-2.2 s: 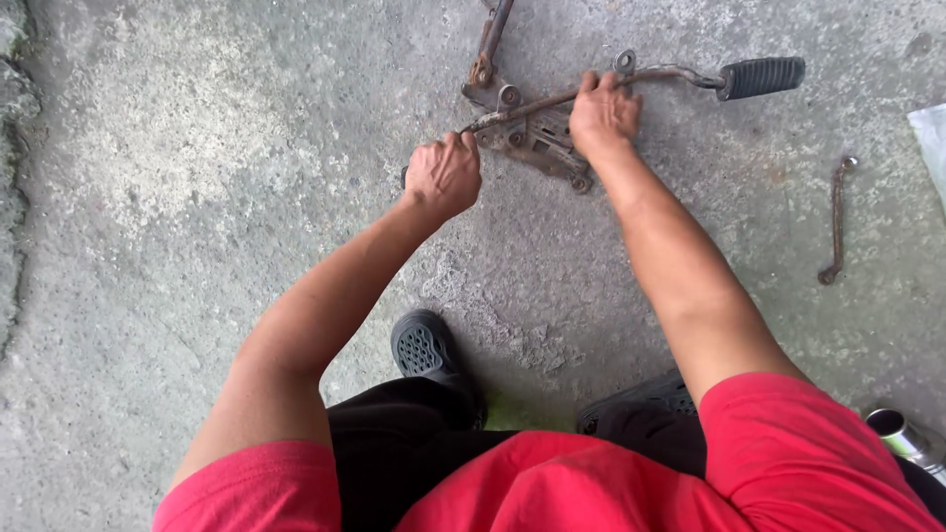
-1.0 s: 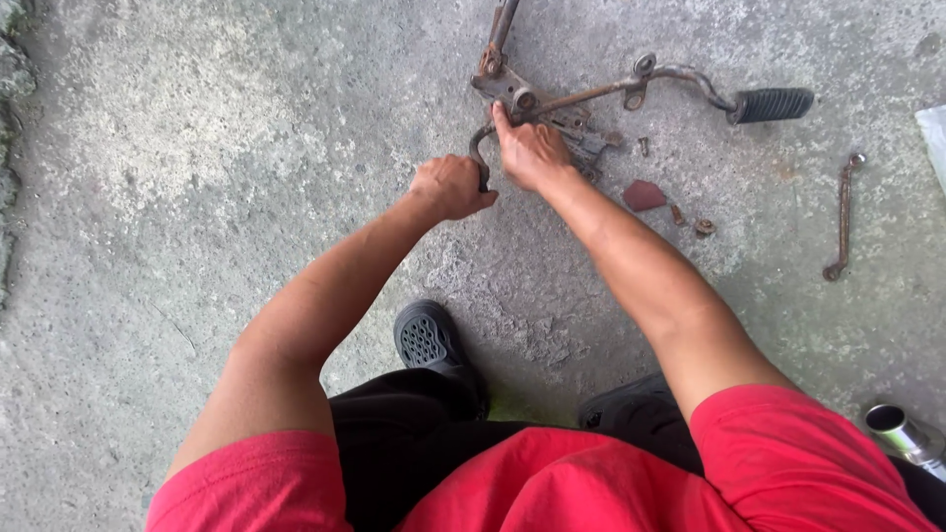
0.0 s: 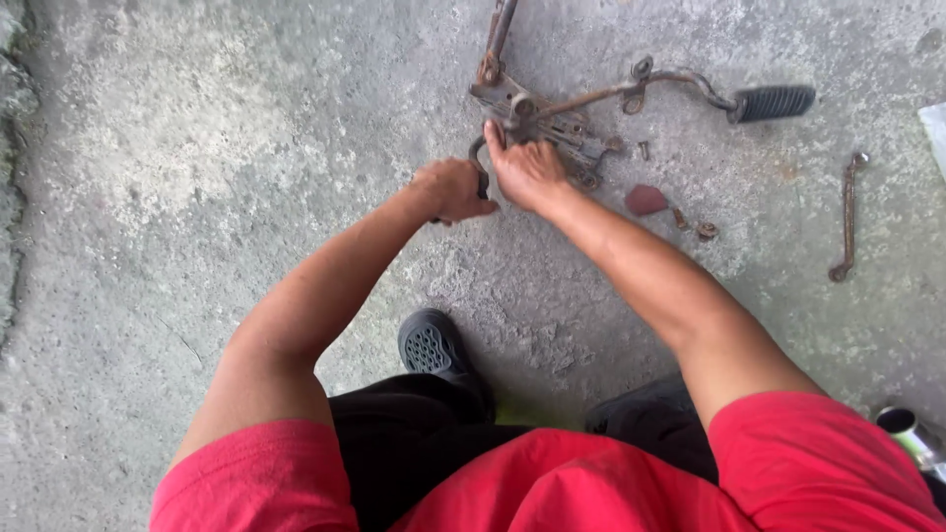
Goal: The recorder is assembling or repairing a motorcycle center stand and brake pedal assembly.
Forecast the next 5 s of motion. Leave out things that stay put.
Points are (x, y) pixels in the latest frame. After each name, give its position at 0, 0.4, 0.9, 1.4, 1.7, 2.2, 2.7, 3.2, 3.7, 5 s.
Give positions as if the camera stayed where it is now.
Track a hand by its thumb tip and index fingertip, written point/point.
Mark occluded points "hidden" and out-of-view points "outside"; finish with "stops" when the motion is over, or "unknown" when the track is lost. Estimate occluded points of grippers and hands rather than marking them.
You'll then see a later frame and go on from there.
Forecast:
rusty footrest bar with black rubber pegs: (582, 99) (582, 108) (578, 105) (592, 105) (579, 115) (574, 119) (572, 118) (565, 134) (563, 131) (571, 119)
red sandpaper piece with blue backing: hidden hidden hidden hidden hidden hidden (609, 106) (608, 126) (616, 120) (615, 92)
left hand: (495, 210)/(464, 209) (485, 192)/(459, 190) (467, 191)/(448, 189) (466, 189)/(447, 187) (470, 187)/(455, 173) (469, 193)/(447, 186) (459, 180)/(445, 175) (468, 138)/(430, 117) (455, 126)/(422, 118) (456, 123)/(422, 120)
right hand: (514, 150)/(497, 111) (517, 151)/(500, 104) (511, 164)/(489, 118) (522, 162)/(501, 115) (589, 123)/(602, 92) (588, 123)/(596, 102) (617, 131)/(612, 109) (625, 125)/(626, 113) (629, 119)/(627, 116) (627, 102)/(630, 101)

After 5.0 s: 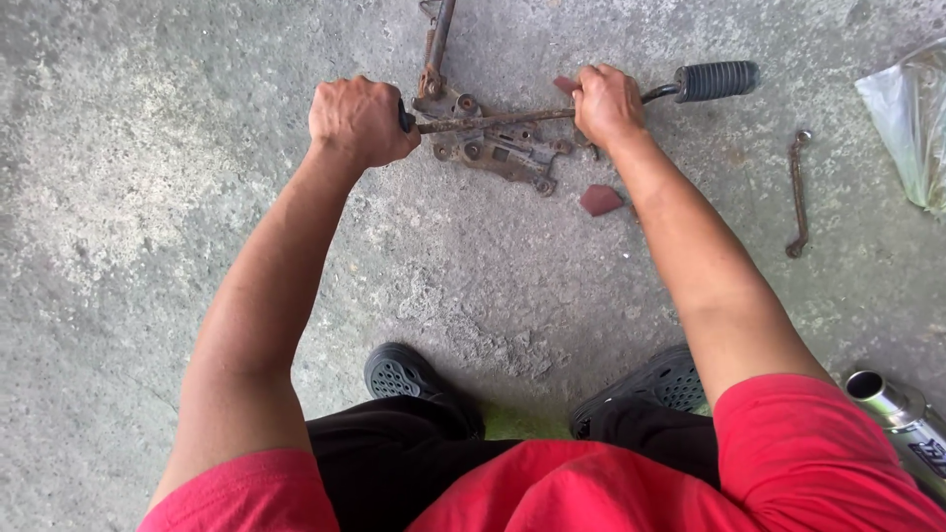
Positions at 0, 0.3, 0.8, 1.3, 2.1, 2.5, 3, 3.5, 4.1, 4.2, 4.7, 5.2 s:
red sandpaper piece with blue backing: (566, 86) (564, 90) (572, 106) (556, 95) (525, 108) (486, 112) (491, 123) (536, 97) (489, 120) (487, 118) (483, 131) (570, 105)
left hand: (409, 132)/(375, 132) (412, 136)/(377, 136) (408, 133)/(375, 138) (411, 140)/(385, 145) (417, 144)/(389, 146) (420, 144)/(386, 147) (418, 147)/(386, 144) (417, 149)/(386, 147) (428, 146)/(395, 141) (429, 144)/(395, 137) (427, 139)/(398, 135) (422, 140)/(393, 132)
right hand: (579, 95)/(582, 93) (578, 96)/(582, 97) (589, 98)/(586, 109) (580, 88)/(575, 92) (555, 97)/(554, 104) (517, 115)/(513, 115) (511, 120)/(509, 127) (537, 102)/(536, 104) (488, 135)/(490, 123) (473, 146)/(486, 125) (446, 184)/(461, 136) (494, 154)/(515, 111)

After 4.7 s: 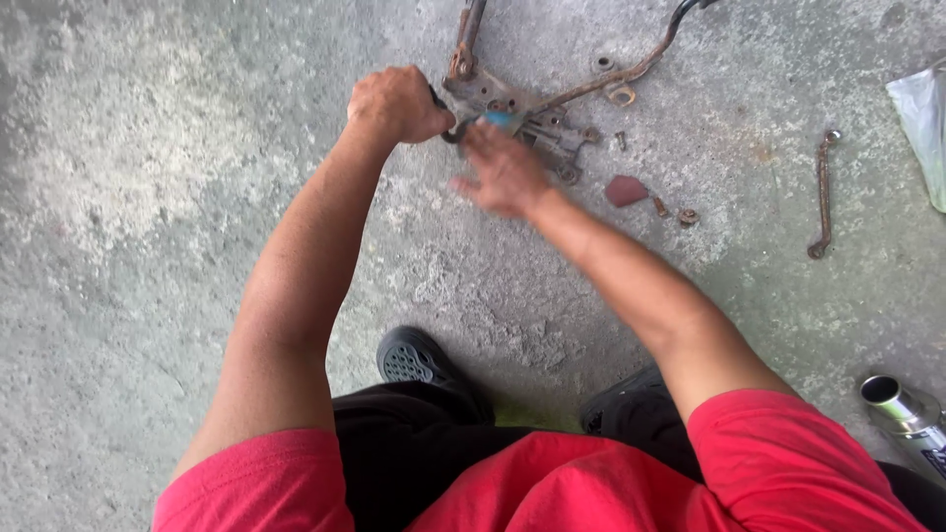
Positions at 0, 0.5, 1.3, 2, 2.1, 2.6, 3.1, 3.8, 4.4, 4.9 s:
rusty footrest bar with black rubber pegs: (559, 100) (553, 111) (552, 105) (581, 110) (581, 107) (582, 119) (569, 114) (577, 115) (576, 109) (576, 107)
red sandpaper piece with blue backing: (498, 118) (589, 93) (607, 68) hidden hidden hidden (536, 143) (542, 156) (534, 131) (533, 134)
left hand: (442, 125)/(412, 121) (437, 126)/(407, 118) (449, 137)/(412, 134) (454, 164)/(429, 164) (455, 165)/(429, 164) (451, 167)/(427, 164) (448, 168)/(422, 167) (455, 157)/(429, 155) (451, 156)/(427, 162) (446, 155)/(426, 166)
right hand: (460, 173)/(475, 123) (510, 142)/(531, 98) (583, 109)/(561, 74) (517, 141)/(508, 145) (523, 139)/(512, 140) (530, 141)/(524, 141) (539, 147)/(533, 148) (538, 148)/(535, 147) (527, 135)/(527, 129) (528, 138)/(527, 134)

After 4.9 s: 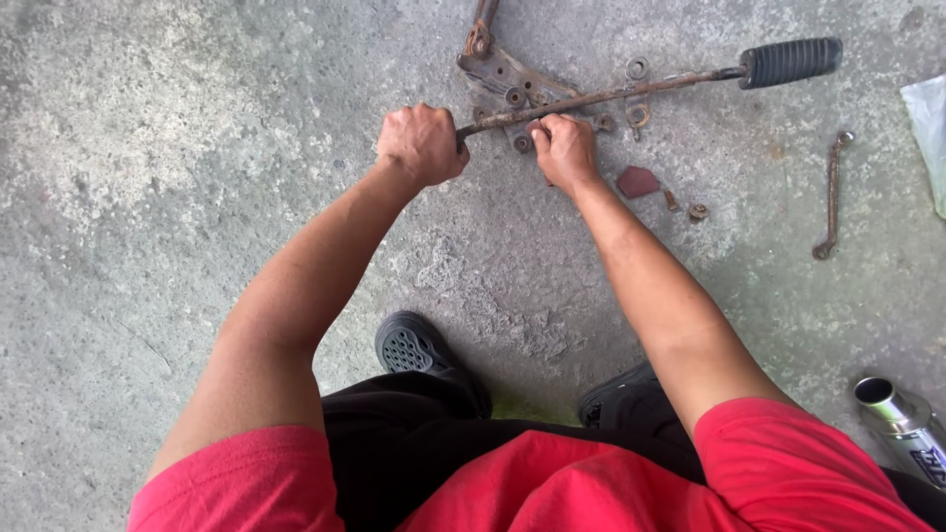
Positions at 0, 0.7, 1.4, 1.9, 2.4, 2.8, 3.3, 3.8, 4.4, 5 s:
rusty footrest bar with black rubber pegs: (582, 100) (580, 115) (580, 115) (575, 120) (577, 124) (583, 122) (596, 119) (587, 117) (598, 105) (598, 89)
left hand: (448, 144)/(427, 154) (448, 140)/(430, 142) (450, 130)/(432, 128) (436, 135)/(438, 130) (436, 139)/(433, 139) (444, 145)/(442, 134) (440, 143)/(439, 139) (444, 150)/(441, 139) (454, 161)/(449, 149) (475, 180)/(467, 166)
right hand: (532, 130)/(530, 127) (523, 133)/(517, 136) (514, 136)/(507, 141) (521, 137)/(509, 139) (539, 125)/(537, 123) (514, 116)/(504, 116) (532, 119)/(521, 116) (516, 112)/(501, 114) (541, 104)/(532, 106) (538, 92)/(545, 95)

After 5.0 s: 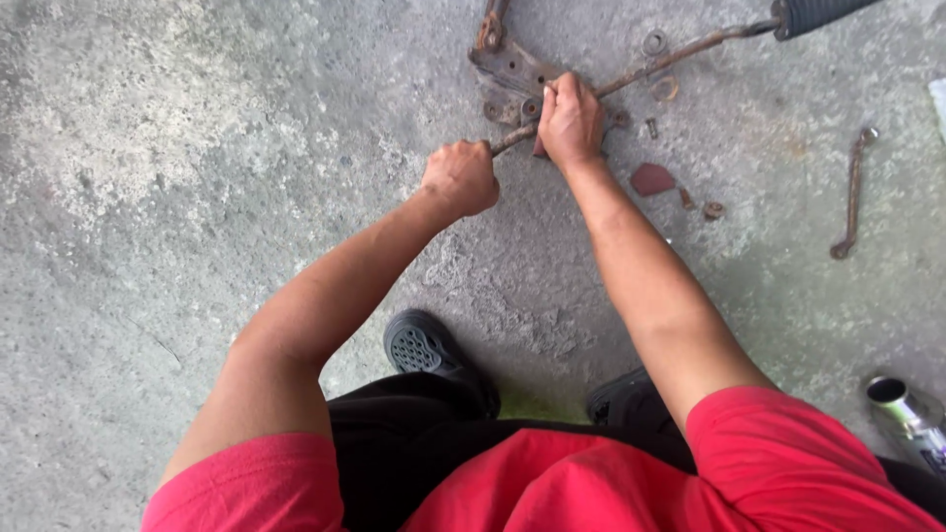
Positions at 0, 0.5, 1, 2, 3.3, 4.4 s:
rusty footrest bar with black rubber pegs: (606, 90) (595, 102) (600, 99) (598, 96) (600, 107) (601, 120)
red sandpaper piece with blue backing: (541, 146) (532, 165) (537, 155) hidden hidden hidden
left hand: (482, 183)/(473, 169) (480, 171)/(472, 156) (481, 173)/(468, 153) (471, 164)/(466, 156) (473, 160)/(464, 157) (474, 167)/(467, 160)
right hand: (545, 93)/(552, 96) (538, 100)/(547, 97) (541, 105)/(549, 103) (525, 88)/(527, 95) (525, 121)/(507, 110) (515, 144)/(503, 114)

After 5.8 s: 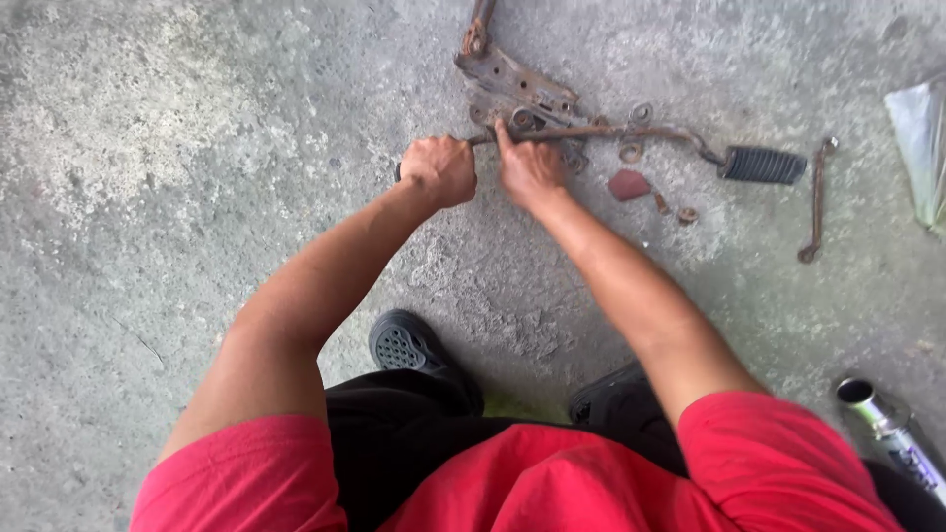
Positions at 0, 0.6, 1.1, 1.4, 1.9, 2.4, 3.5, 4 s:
left hand: (459, 175)/(451, 171) (453, 176)/(445, 174) (460, 174)/(450, 167) (463, 167)/(452, 164) (458, 174)/(445, 163) (460, 167)/(447, 149) (452, 166)/(444, 166) (454, 164)/(441, 157)
right hand: (511, 153)/(495, 113) (501, 161)/(489, 118) (492, 159)/(475, 122) (492, 159)/(480, 119) (503, 154)/(488, 119) (486, 152)/(475, 118) (504, 156)/(488, 127) (498, 147)/(485, 114)

